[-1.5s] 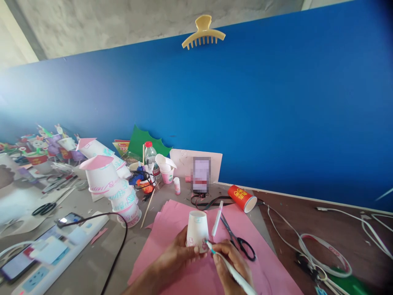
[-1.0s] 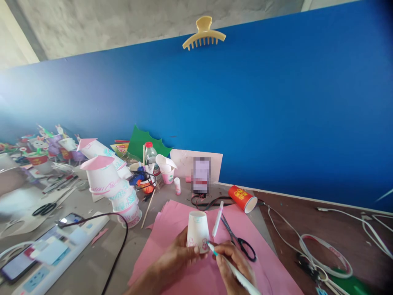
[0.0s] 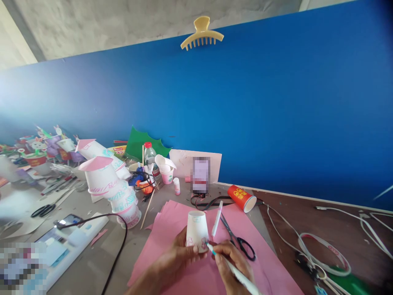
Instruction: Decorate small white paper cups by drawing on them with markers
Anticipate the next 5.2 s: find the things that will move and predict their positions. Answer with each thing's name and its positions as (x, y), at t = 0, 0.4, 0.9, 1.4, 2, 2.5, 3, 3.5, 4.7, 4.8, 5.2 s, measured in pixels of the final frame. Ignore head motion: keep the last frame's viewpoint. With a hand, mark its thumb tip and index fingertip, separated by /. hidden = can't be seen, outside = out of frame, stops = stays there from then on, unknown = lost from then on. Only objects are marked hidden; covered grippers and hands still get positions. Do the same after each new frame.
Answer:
white marker with teal band: (235, 270) (239, 269) (238, 267) (239, 268) (239, 271) (239, 271) (240, 272) (242, 269) (241, 266) stops
right hand: (217, 252)/(212, 255) (221, 251)/(215, 253) (221, 252)/(216, 251) (221, 251)/(216, 251) (219, 251)/(214, 254) (219, 251)/(214, 254) (219, 251)/(214, 255) (221, 248)/(216, 252) (220, 245)/(217, 251) stops

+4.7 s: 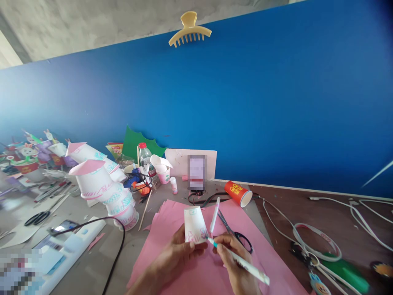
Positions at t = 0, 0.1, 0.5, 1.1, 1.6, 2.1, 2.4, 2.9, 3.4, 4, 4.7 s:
white marker with teal band: (238, 260) (240, 260) (239, 260) (235, 268) (223, 272) (222, 271) (227, 268) (230, 269) (236, 263) stops
right hand: (218, 241)/(215, 247) (218, 241)/(215, 247) (218, 241)/(216, 244) (217, 253)/(211, 251) (215, 269)/(206, 256) (214, 267)/(205, 254) (217, 259)/(208, 249) (217, 257)/(209, 250) (221, 246)/(216, 243) (220, 247)/(216, 248) (219, 247)/(214, 251)

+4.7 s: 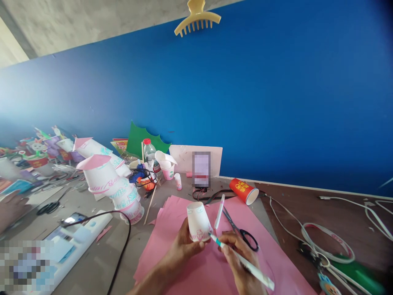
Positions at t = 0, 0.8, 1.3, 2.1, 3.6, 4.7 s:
right hand: (224, 243)/(219, 247) (223, 245)/(218, 247) (224, 245)/(219, 245) (223, 246)/(217, 247) (228, 248)/(222, 238) (225, 246)/(218, 242)

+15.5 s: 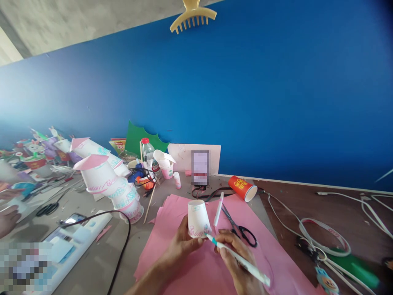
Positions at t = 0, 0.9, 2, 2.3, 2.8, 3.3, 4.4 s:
white marker with teal band: (238, 258) (239, 258) (241, 253) (241, 253) (240, 252) (242, 254) (240, 248)
right hand: (221, 244)/(215, 244) (223, 245)/(216, 243) (224, 240)/(218, 243) (225, 239)/(219, 244) (225, 239)/(219, 244) (226, 240)/(220, 237) (227, 238)/(219, 230)

